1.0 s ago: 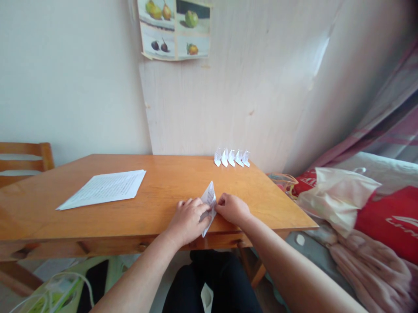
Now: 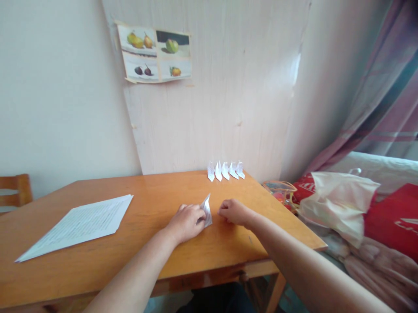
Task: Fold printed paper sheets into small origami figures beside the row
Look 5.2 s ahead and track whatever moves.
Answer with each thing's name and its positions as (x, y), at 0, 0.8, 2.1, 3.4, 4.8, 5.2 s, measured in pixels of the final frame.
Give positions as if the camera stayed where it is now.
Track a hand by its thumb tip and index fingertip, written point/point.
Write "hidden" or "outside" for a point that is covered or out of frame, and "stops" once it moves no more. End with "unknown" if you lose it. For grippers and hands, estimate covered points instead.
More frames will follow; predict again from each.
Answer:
right hand: (222, 215)/(223, 216) (215, 196)/(214, 197) (218, 200)/(212, 205) (220, 198)/(219, 201) (212, 198)/(218, 205) (212, 200)/(218, 205)

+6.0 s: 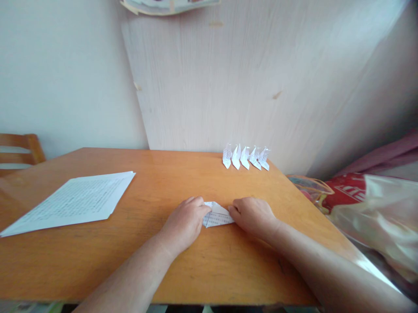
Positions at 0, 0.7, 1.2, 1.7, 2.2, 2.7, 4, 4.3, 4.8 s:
partly folded printed paper: (216, 215) (219, 214) (218, 214) (220, 219) (219, 221) (218, 231) (216, 234) (220, 234) (213, 233)
left hand: (200, 216)/(210, 218) (208, 215)/(218, 210) (205, 215)/(218, 208) (208, 218)/(226, 215) (212, 216)/(209, 219) (215, 226)/(217, 218) (212, 236)/(212, 226) (213, 238)/(217, 225) (195, 223)/(197, 229)
right hand: (231, 207)/(237, 216) (233, 202)/(240, 214) (240, 207)/(241, 213) (226, 201)/(222, 200) (228, 217)/(223, 217) (227, 214)/(223, 210) (221, 210)/(220, 203) (223, 204)/(219, 199) (220, 222)/(219, 222)

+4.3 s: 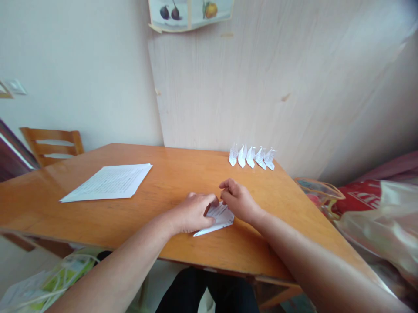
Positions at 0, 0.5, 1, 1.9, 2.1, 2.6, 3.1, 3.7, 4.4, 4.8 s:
partly folded printed paper: (219, 218) (213, 217) (212, 218) (211, 220) stops
left hand: (212, 220)/(217, 211) (198, 205)/(200, 211) (192, 213)/(195, 221) (191, 229)/(190, 236) (191, 232)/(191, 237) (194, 228)/(193, 231) (193, 228)/(193, 228) (190, 231)/(191, 232) (186, 223)/(187, 237) (195, 217)/(195, 240)
right hand: (224, 195)/(221, 190) (220, 209)/(219, 210) (209, 213)/(216, 211) (205, 220)/(216, 210) (205, 220)/(216, 210) (204, 217)/(217, 212) (205, 217)/(217, 211) (205, 217)/(217, 211) (210, 209)/(218, 211) (210, 211)/(217, 212)

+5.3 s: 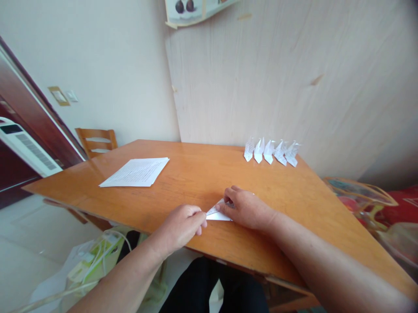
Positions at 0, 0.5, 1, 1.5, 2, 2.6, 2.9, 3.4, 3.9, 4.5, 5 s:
partly folded printed paper: (219, 213) (219, 213) (218, 215) (218, 214) (219, 214) (218, 215) (219, 215) (221, 211) (225, 211) stops
left hand: (204, 215)/(203, 229) (202, 218)/(195, 231) (199, 211)/(197, 220) (195, 223)/(198, 229) (195, 229)/(202, 230) (200, 236)/(203, 231) (200, 235)/(198, 235) (209, 198)/(215, 200) (220, 206)/(223, 211) (224, 215)/(228, 214) (219, 212)/(228, 205)
right hand: (219, 204)/(227, 205) (220, 208)/(228, 205) (221, 209)/(227, 204) (221, 210)/(228, 205) (221, 210)/(228, 205) (222, 210)/(229, 205) (221, 210)/(228, 205) (228, 202)/(229, 207) (232, 199)/(226, 199) (237, 191)/(233, 184) (235, 197)/(234, 190)

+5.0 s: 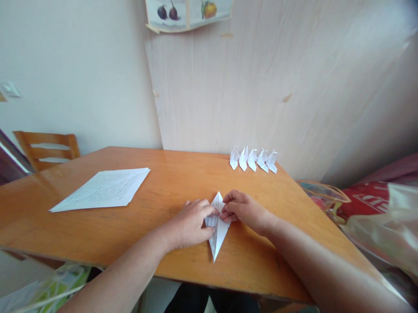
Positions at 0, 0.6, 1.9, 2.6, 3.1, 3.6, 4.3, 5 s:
left hand: (211, 229)/(220, 220) (213, 232)/(220, 211) (220, 237)/(216, 216) (221, 237)/(221, 223) (223, 236)/(221, 224) (222, 231)/(220, 225) (221, 232)/(221, 224) (219, 233)/(220, 225)
right hand: (227, 211)/(225, 203) (222, 214)/(222, 208) (219, 219)/(217, 211) (231, 212)/(232, 208) (232, 218)/(235, 216) (231, 227)/(234, 223) (220, 241)/(227, 237) (215, 257)/(219, 252)

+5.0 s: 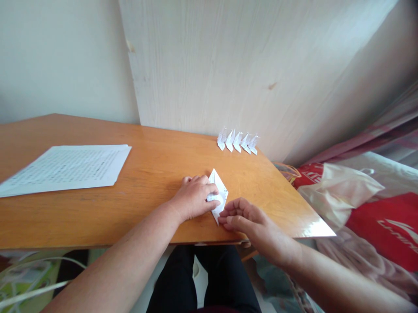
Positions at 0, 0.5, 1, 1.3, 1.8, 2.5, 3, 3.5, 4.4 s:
left hand: (218, 203)/(217, 198) (218, 203)/(217, 197) (218, 203)/(217, 197) (219, 203)/(218, 197) (218, 203)/(218, 197) (214, 208)/(217, 184) (206, 191)/(210, 183) (207, 187)/(210, 184) (208, 189)/(212, 189)
right hand: (225, 220)/(226, 215) (225, 222)/(226, 218) (229, 224)/(228, 222) (230, 225)/(219, 216) (221, 248)/(215, 222) (221, 259)/(213, 221) (221, 257)/(214, 220) (220, 256)/(213, 222) (221, 252)/(214, 223)

